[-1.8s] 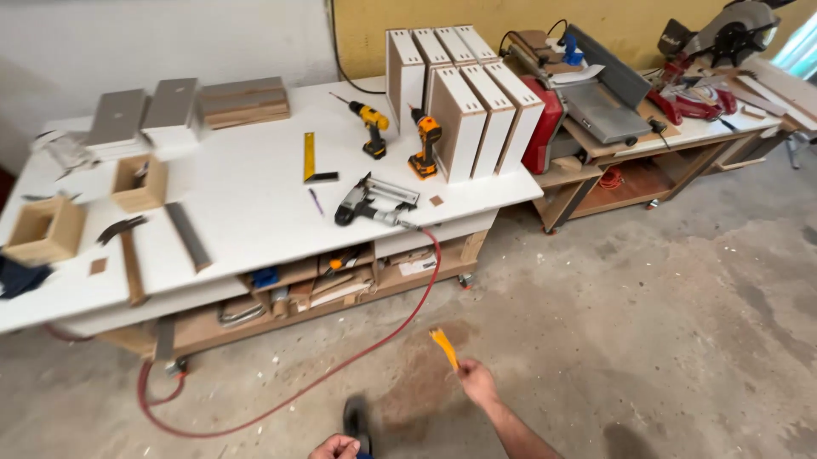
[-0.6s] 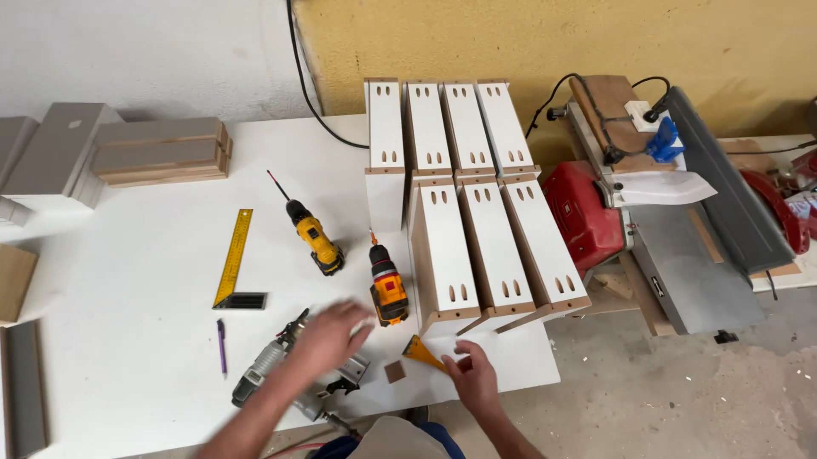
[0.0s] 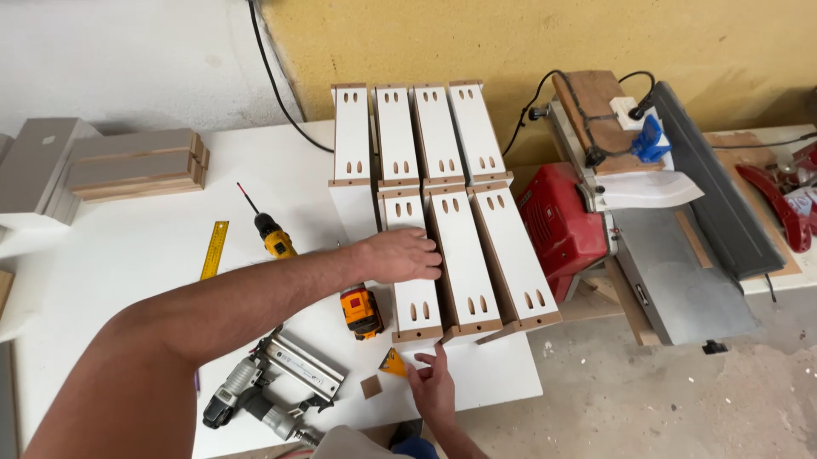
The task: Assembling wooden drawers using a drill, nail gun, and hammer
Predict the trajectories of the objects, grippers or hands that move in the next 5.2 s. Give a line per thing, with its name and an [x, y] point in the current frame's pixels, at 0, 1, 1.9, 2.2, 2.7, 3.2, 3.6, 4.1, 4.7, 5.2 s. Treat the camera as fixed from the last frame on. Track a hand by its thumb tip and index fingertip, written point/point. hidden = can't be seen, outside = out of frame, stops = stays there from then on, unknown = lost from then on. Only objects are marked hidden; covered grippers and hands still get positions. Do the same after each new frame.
white wooden drawer: [408, 268] [332, 375] outside outside [25, 455] [30, 441] [57, 418] [51, 417] [56, 416] [46, 416]
yellow DeWalt cordless drill: [277, 241] [277, 241] [277, 241] [277, 241] [277, 241] [277, 241] [277, 241] [277, 241] [281, 250] [5, 428]
left hand: [407, 269]/[434, 273] [258, 419]/[298, 441] unknown
right hand: [409, 365]/[436, 343] [435, 440]/[443, 404] outside outside/[67, 456] outside/[47, 397] outside/[67, 379] outside/[75, 376] [60, 426]/[93, 350] [282, 247]/[296, 242] [55, 409]/[72, 408]

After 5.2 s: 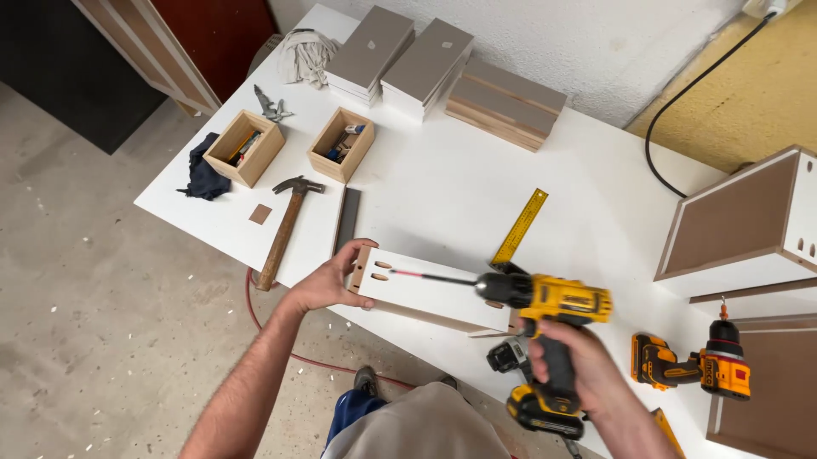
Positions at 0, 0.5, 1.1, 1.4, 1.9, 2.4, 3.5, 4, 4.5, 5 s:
white wooden drawer: [431, 293] [415, 291] [416, 293] [416, 291] [417, 291] [415, 292] [417, 293] [418, 295] [429, 297] [447, 255]
yellow DeWalt cordless drill: [551, 331] [512, 325] [511, 324] [511, 324] [510, 340] [507, 340] [508, 343] [510, 346] [614, 399] [648, 441]
left hand: [371, 308]/[375, 249] [368, 307]/[374, 249] [367, 307]/[374, 249] [368, 307]/[374, 250] [368, 308]/[374, 249] [368, 309]/[374, 253] [368, 310]/[374, 254] [370, 312]/[375, 255] [444, 272]/[440, 256] [448, 225]/[448, 224]
right hand: [540, 325]/[525, 324] [501, 311]/[488, 316] [496, 311]/[491, 319] [494, 313]/[485, 320] [494, 331]/[483, 335] [491, 331]/[485, 338] [491, 332]/[485, 340] [492, 338]/[481, 336] [599, 389]/[580, 373] [634, 426]/[612, 409]

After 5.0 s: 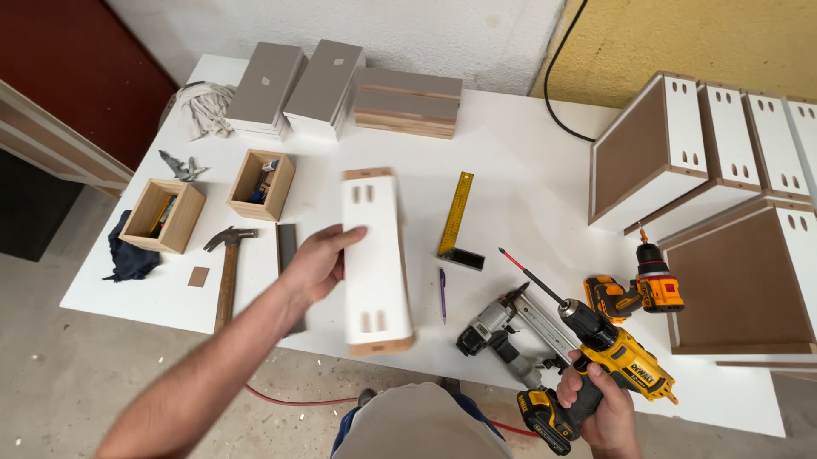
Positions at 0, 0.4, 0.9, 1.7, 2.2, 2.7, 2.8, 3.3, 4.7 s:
white wooden drawer: [377, 261] [361, 270] [351, 290] [334, 304] [339, 303] stops
yellow DeWalt cordless drill: [605, 374] [591, 345] [483, 313] [409, 299] [406, 298] [408, 298] [407, 300] [411, 312] [410, 309]
left hand: [366, 234]/[370, 231] [346, 271]/[350, 269] [337, 293]/[337, 283] [254, 280]/[274, 273] [275, 281]/[284, 292] stops
right hand: [593, 364]/[573, 354] [582, 341]/[560, 333] [479, 303]/[464, 308] [410, 291]/[409, 298] [410, 291]/[411, 301] [409, 294]/[407, 303] [408, 294]/[403, 302] [417, 308]/[412, 318] [415, 305]/[412, 317]

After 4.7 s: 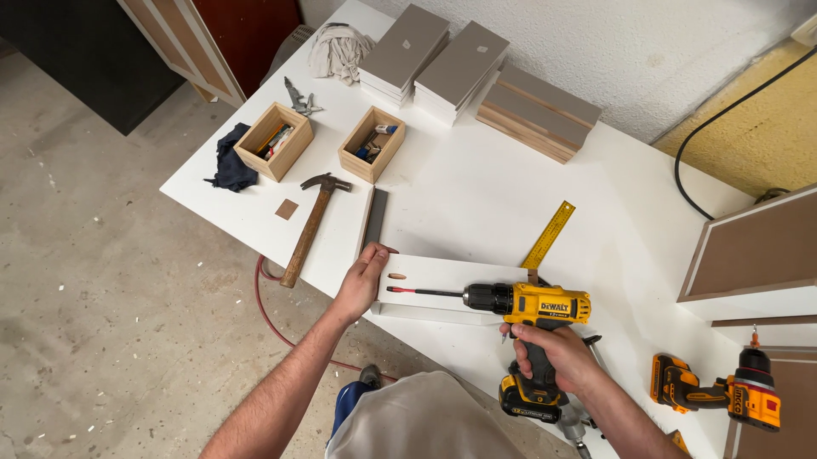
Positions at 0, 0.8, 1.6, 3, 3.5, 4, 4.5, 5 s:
white wooden drawer: [442, 288] [450, 290] [449, 277] [443, 301] [440, 304] [445, 303] [452, 307] [444, 309]
yellow DeWalt cordless drill: [537, 334] [639, 355] [674, 326] [677, 325] [677, 325] [677, 325] [689, 303] [578, 361]
left hand: [384, 250]/[392, 262] [380, 254]/[390, 261] [429, 288]/[459, 241] [373, 307]/[376, 248] [380, 323]/[373, 255] [385, 317]/[376, 247] [394, 306]/[374, 243] [402, 309]/[385, 246]
right hand: [516, 325]/[505, 335] [591, 345]/[586, 365] [641, 316]/[646, 312] [473, 322]/[466, 272] [486, 329]/[493, 272] [629, 338]/[681, 350] [661, 295]/[676, 292] [554, 347]/[537, 345]

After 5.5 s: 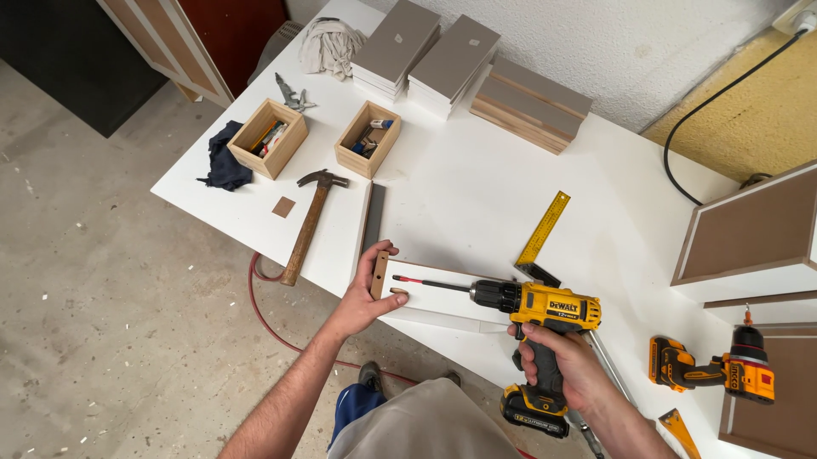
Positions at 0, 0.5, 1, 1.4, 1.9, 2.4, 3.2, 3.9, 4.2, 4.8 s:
white wooden drawer: [440, 300] [439, 300] [440, 301] [439, 301] [448, 300] [448, 299] [447, 298] [458, 295] [452, 292] [470, 286]
yellow DeWalt cordless drill: [548, 339] [547, 329] [545, 334] [546, 338] [549, 351] [546, 347] [541, 350] [649, 386] [673, 403] [675, 366]
left hand: [405, 296]/[390, 245] [405, 298]/[391, 250] [405, 298]/[393, 250] [404, 298]/[390, 251] [406, 316]/[391, 252] [406, 315]/[390, 245] [403, 315]/[393, 250] [454, 334]/[496, 277] [467, 302]/[485, 245] [498, 268]/[443, 230]
right hand: [524, 328]/[510, 333] [526, 319]/[518, 328] [518, 325]/[516, 334] [520, 331]/[507, 331] [526, 344]/[512, 347] [522, 340]/[514, 348] [518, 345]/[504, 345] [617, 378]/[598, 366] [632, 388]/[610, 376] [635, 358]/[613, 350]

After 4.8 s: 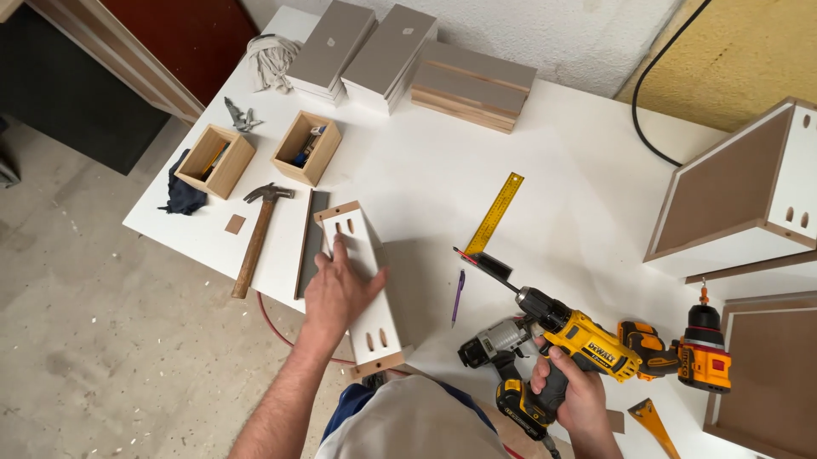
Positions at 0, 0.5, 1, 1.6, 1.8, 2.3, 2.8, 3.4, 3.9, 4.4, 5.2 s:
yellow DeWalt cordless drill: [571, 358] [501, 392] [372, 370] [372, 370] [374, 370] [376, 370] [367, 370] [359, 377] [360, 376] [351, 376] [581, 385]
left hand: [386, 269]/[333, 235] [341, 197]/[354, 204] [359, 213]/[356, 220] [359, 215]/[353, 221] [358, 215]/[351, 222] [356, 215]/[349, 221] [354, 215]/[347, 222] [353, 214]/[347, 222] [357, 215]/[348, 222] [356, 216]/[347, 220] [329, 205]/[354, 209]
right hand: [554, 349]/[538, 341] [479, 381]/[465, 370] [365, 347]/[362, 342] [370, 345]/[363, 348] [371, 344]/[364, 345] [368, 343]/[365, 342] [357, 342]/[359, 339] [354, 351]/[351, 348] [353, 348]/[351, 351] [346, 350]/[345, 348] [557, 367]/[558, 369]

